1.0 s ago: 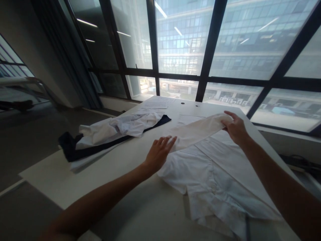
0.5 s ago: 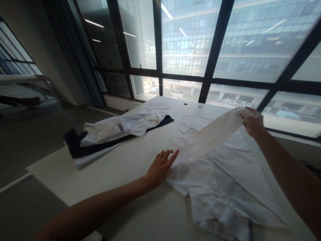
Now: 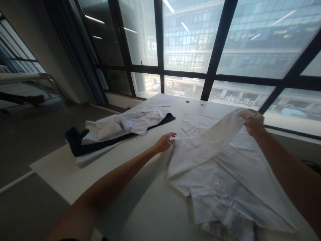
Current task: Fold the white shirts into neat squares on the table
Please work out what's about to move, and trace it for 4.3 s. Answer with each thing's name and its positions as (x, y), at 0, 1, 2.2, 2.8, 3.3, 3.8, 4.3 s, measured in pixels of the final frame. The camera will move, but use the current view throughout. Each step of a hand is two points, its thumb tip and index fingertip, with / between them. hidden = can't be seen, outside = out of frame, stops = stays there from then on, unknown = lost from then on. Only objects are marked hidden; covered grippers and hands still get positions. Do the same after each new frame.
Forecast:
white long-sleeved shirt: (221, 166) (220, 165) (211, 165) stops
left hand: (174, 141)/(177, 136) (180, 169)/(185, 160) (180, 138)/(179, 136) (183, 147)/(183, 145) (176, 168)/(175, 171) (190, 148)/(192, 143) (190, 151)/(191, 143)

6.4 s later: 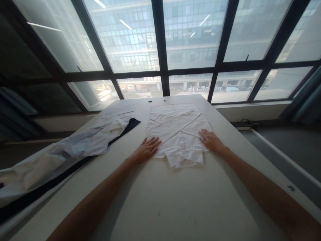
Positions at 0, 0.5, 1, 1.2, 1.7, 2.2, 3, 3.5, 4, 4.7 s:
left hand: (158, 149)/(162, 142) (165, 160)/(172, 148) (175, 152)/(176, 150) (173, 149)/(170, 153) (172, 149)/(169, 142) (170, 149)/(172, 144) (181, 164)/(181, 150) (178, 167)/(177, 151) (177, 156)/(177, 148) (169, 147)/(169, 141)
right hand: (201, 138)/(199, 132) (202, 146)/(196, 140) (199, 154)/(194, 149) (198, 147)/(198, 151) (198, 145)/(198, 140) (198, 144)/(198, 141) (189, 161)/(184, 148) (200, 152)/(195, 144) (197, 149)/(194, 143) (191, 159)/(186, 153)

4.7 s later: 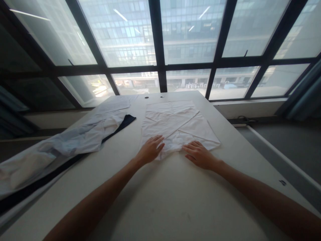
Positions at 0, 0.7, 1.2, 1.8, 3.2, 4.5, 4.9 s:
white long-sleeved shirt: (176, 126) (175, 127) (180, 127) (178, 126) (176, 135) (172, 135) (172, 135)
left hand: (164, 144)/(164, 138) (157, 143)/(159, 142) (175, 164)/(182, 155) (149, 136)/(151, 132) (141, 157)/(145, 147) (122, 160)/(129, 154) (119, 158)/(123, 154)
right hand: (186, 156)/(181, 150) (190, 147)/(194, 146) unknown

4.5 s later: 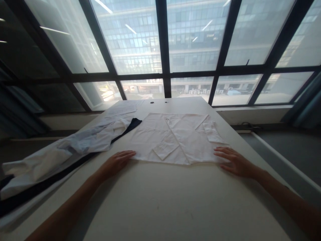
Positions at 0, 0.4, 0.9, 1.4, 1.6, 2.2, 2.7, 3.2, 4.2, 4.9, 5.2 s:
white long-sleeved shirt: (177, 137) (176, 138) (175, 143) (177, 137) (176, 137) (177, 138) (178, 136) (178, 138) (179, 151) (180, 154) (180, 157)
left hand: (130, 160)/(136, 155) (127, 157)/(131, 154) (123, 168)/(124, 167) (129, 140)/(128, 144) (134, 141)/(130, 147) (144, 140)/(143, 133) (176, 147)/(179, 139) (162, 148)/(162, 140) (136, 172)/(137, 160) (151, 129)/(149, 126) unknown
right hand: (221, 164)/(213, 154) (227, 161)/(216, 157) (234, 157)/(232, 158) (225, 133)/(225, 133) (220, 133)/(220, 131) (211, 134)/(211, 128) (178, 145)/(177, 137) (207, 141)/(206, 133) (224, 156)/(219, 146) (209, 126)/(206, 122) (205, 125)/(202, 123)

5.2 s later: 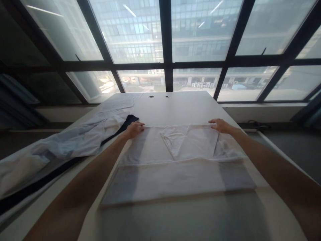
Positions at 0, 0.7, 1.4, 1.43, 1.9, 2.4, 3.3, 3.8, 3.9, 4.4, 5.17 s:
white long-sleeved shirt: (181, 161) (181, 158) (180, 163) (180, 163) (180, 163) (180, 162) (182, 161) (179, 162) (179, 161) (174, 162) (174, 163)
right hand: (211, 126)/(208, 123) (211, 121)/(211, 121) (224, 143)/(222, 144) (224, 144)/(222, 145) (226, 147)/(224, 148) (224, 137)/(217, 132) (199, 139)/(201, 132) (206, 139)/(208, 132) (206, 139)/(208, 132) (207, 138)/(210, 131) (238, 131)/(240, 126)

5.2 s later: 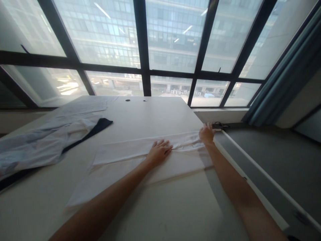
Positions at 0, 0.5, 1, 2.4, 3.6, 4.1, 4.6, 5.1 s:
white long-sleeved shirt: (150, 162) (150, 162) (150, 162) (136, 162) (138, 163) stops
left hand: (170, 150)/(173, 147) (170, 150)/(173, 147) (170, 150)/(173, 147) (167, 143)/(168, 138) (163, 142)/(166, 136) (162, 143)/(162, 139) stops
right hand: (202, 128)/(204, 124) (192, 132)/(194, 129) (206, 138)/(209, 140) (173, 155)/(170, 151) (172, 139)/(172, 133) (167, 153)/(167, 143) (153, 186)/(154, 165) (164, 144)/(163, 136)

